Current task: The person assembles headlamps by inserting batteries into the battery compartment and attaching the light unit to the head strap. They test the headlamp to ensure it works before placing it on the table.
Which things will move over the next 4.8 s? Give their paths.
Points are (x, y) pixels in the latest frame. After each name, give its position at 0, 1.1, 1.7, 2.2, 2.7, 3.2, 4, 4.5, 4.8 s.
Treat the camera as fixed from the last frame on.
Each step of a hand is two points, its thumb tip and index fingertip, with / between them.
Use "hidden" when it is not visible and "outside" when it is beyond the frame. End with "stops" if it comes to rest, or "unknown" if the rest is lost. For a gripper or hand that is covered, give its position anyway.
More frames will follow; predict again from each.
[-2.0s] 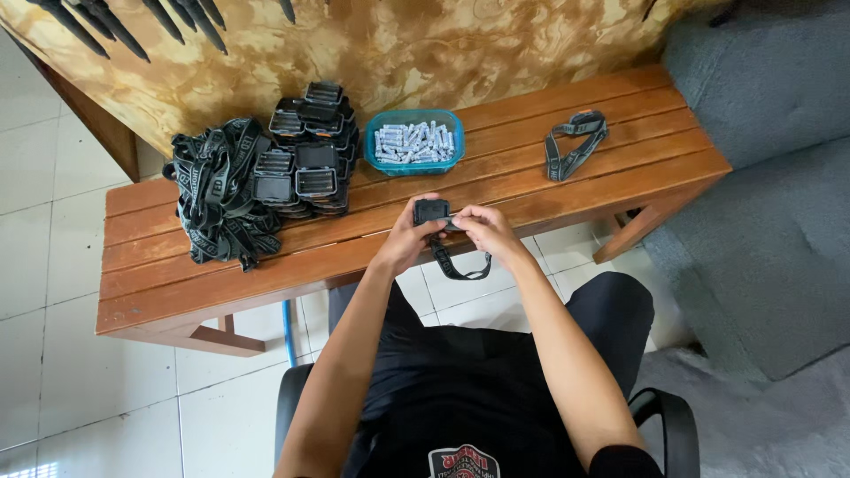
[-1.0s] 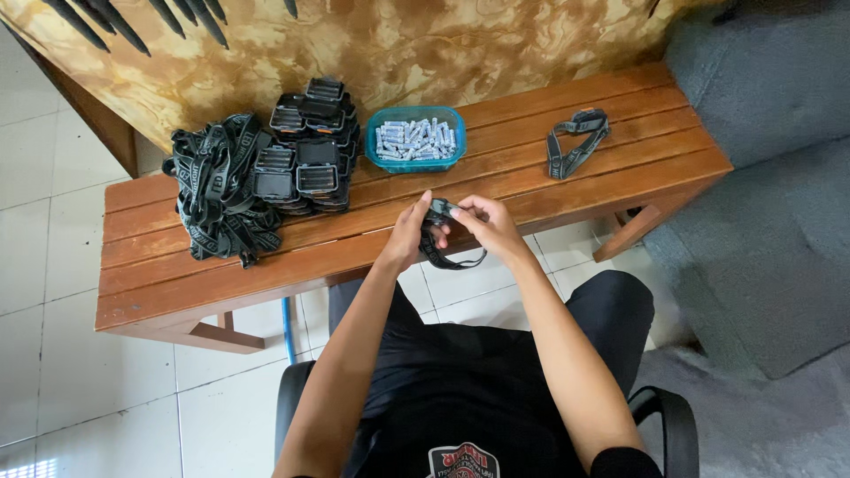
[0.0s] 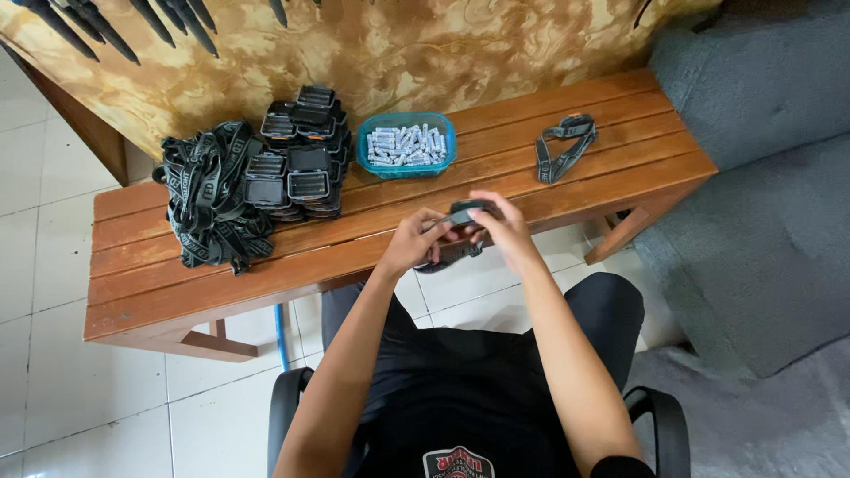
headlamp with gray strap and orange button: (460, 226) (466, 235) (462, 241) (468, 238) (466, 241) (465, 243) (467, 237) (522, 211) (507, 207)
left hand: (448, 225)/(448, 219) (456, 229)/(455, 228) (449, 220)/(450, 222) (462, 233)/(461, 231) (457, 230)/(457, 232) (452, 222)/(454, 225) (445, 217)/(444, 217) (451, 227)/(455, 212) (429, 193)/(436, 195)
right hand: (472, 213)/(472, 195) (462, 239)/(462, 211) (456, 235)/(455, 228) (462, 243)/(465, 217) (463, 243)/(463, 218) (461, 243)/(461, 221) (471, 223)/(468, 216) (524, 199)/(544, 179) (509, 215)/(526, 187)

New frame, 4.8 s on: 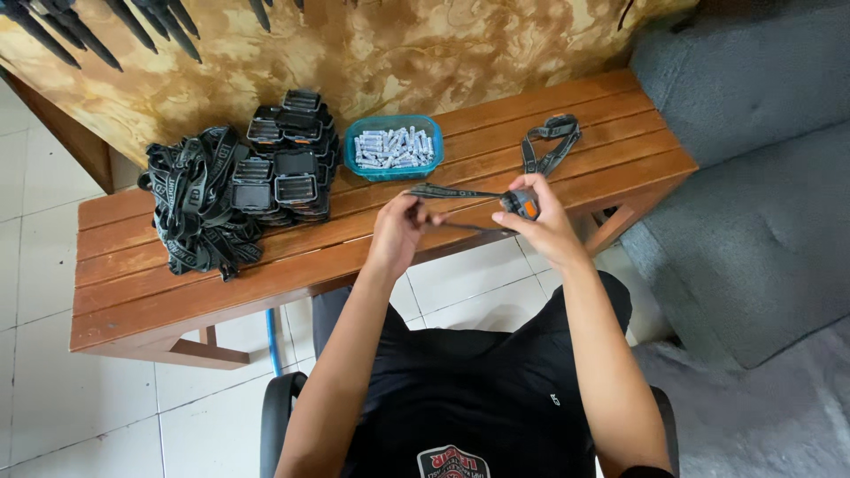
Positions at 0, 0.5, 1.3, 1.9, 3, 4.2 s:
headlamp with gray strap and orange button: (494, 208) (502, 219) (484, 197) (489, 199) (490, 195) (543, 126)
headlamp with gray strap and orange button: (550, 143) (550, 143) (550, 143) (536, 143) (540, 113) (535, 117)
left hand: (417, 196)/(424, 198) (465, 230)/(448, 215) (480, 172)/(471, 161) (481, 182)/(469, 173) (491, 180)/(475, 164) (534, 159)/(530, 149)
right hand: (496, 217)/(513, 189) (513, 224)/(527, 190) (508, 192)/(516, 183) (532, 119)/(548, 100) (541, 128)/(553, 116) (525, 109)/(547, 108)

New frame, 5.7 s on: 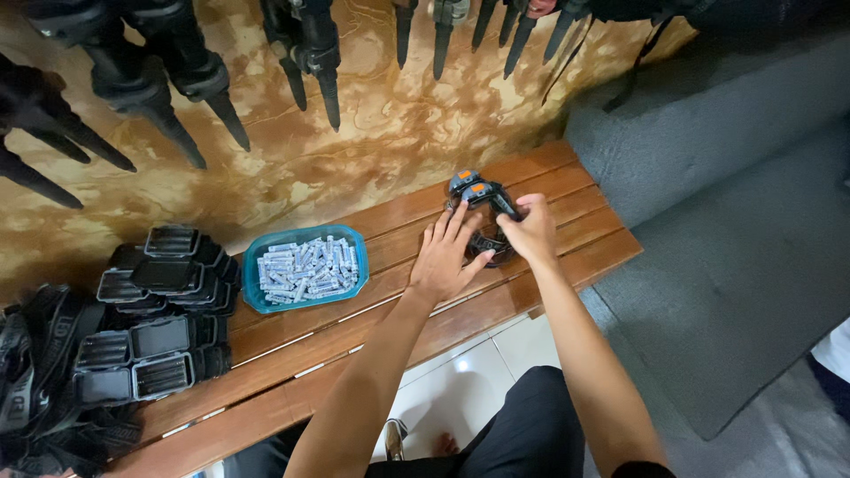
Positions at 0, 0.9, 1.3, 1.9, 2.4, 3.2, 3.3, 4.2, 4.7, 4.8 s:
black headlamp housing with open lid: (162, 358) (162, 358) (162, 358) (159, 364) (290, 365) (369, 333) (374, 328) (384, 327) (382, 316) (382, 316)
left hand: (491, 254)/(479, 216) (448, 239)/(429, 216) (409, 390)/(403, 359) (190, 390)/(94, 375) (303, 404)/(259, 374) (362, 345)/(362, 329) (363, 349)/(364, 328) (347, 359)/(341, 326) (362, 366)/(355, 343) (348, 356)/(345, 346)
right hand: (503, 217)/(519, 203) (509, 245)/(520, 235) (472, 298)/(499, 284) (399, 355)/(429, 318) (402, 337)/(426, 314) (378, 323)/(381, 306) (385, 321)/(388, 305) (401, 326)/(402, 319) (414, 316)/(415, 308) (421, 313)/(422, 306)

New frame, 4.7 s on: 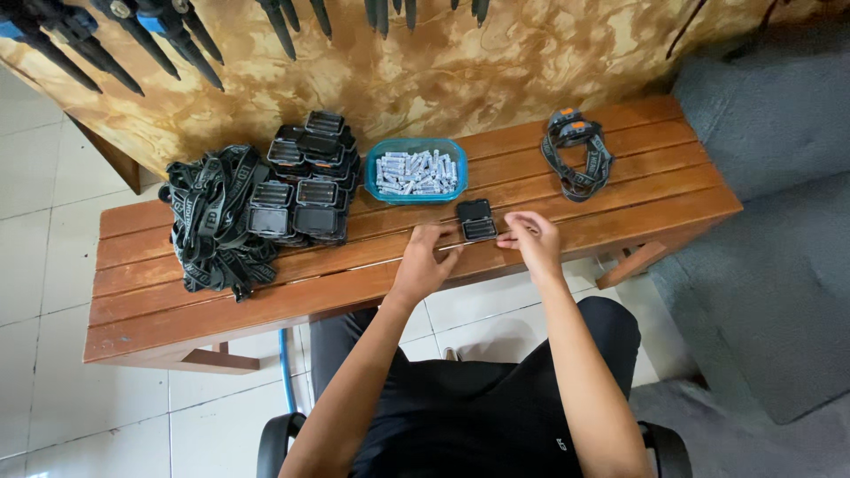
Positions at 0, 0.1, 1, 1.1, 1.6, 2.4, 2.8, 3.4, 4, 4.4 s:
small white battery: hidden hidden hidden hidden (401, 170) (417, 172) (476, 252) (511, 206) (518, 216) (518, 217)
left hand: (458, 251)/(455, 230) (447, 243)/(446, 232) (398, 183)/(402, 176) (401, 182)/(399, 177) (402, 177)/(403, 178) (423, 175)/(419, 166) (478, 263)/(480, 253) (503, 247)/(463, 209) (490, 245)/(460, 210) (456, 251)/(457, 209)
right hand: (508, 218)/(509, 214) (514, 219)/(514, 215) (513, 223)/(509, 217) (513, 222)/(509, 217) (512, 225)/(507, 219) (511, 227)/(508, 221) (479, 248)/(477, 239) (513, 210)/(510, 196) (519, 211)/(519, 201) (519, 212)/(526, 204)

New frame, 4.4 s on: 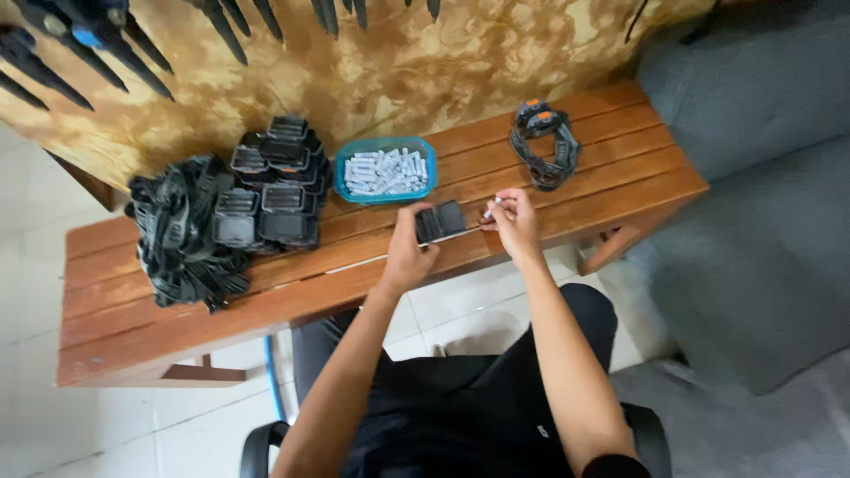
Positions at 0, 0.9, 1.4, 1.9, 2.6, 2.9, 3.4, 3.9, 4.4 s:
small white battery: (491, 208) (442, 236) (439, 238) (440, 236) (437, 226) stops
left hand: (431, 246)/(429, 204) (443, 257)/(434, 212) (441, 259)/(428, 210) (441, 258)/(437, 215) (412, 207)/(416, 193) (399, 177)/(400, 174) (395, 172)/(392, 175) (390, 179)/(394, 177) (400, 183)/(386, 177)
right hand: (492, 203)/(499, 195) (442, 236)/(442, 227) (439, 240)/(435, 227) (448, 235)/(452, 215) (456, 224)/(460, 220) stops

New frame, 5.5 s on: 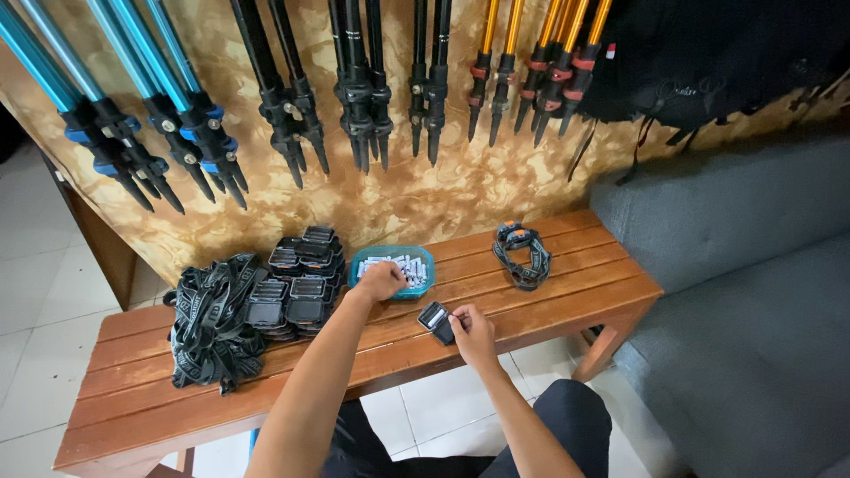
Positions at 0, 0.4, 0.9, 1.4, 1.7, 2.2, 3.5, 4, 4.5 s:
small white battery: hidden (397, 276) (403, 258) (433, 310) (435, 313) (460, 310) (457, 316) (454, 309) (431, 310)
left hand: (406, 281)/(405, 280) (402, 281)/(400, 281) (406, 253)/(412, 251) (429, 313)/(427, 302) (432, 315)/(427, 303) (445, 330)/(421, 310) (435, 322)/(426, 305) stops
right hand: (451, 319)/(455, 316) (450, 316)/(455, 314) (452, 315)/(456, 312) (445, 310)/(447, 298) (440, 314)/(443, 309) (463, 314)/(467, 307) (456, 320)/(463, 313) (451, 312)/(457, 300) (439, 314)/(430, 307)

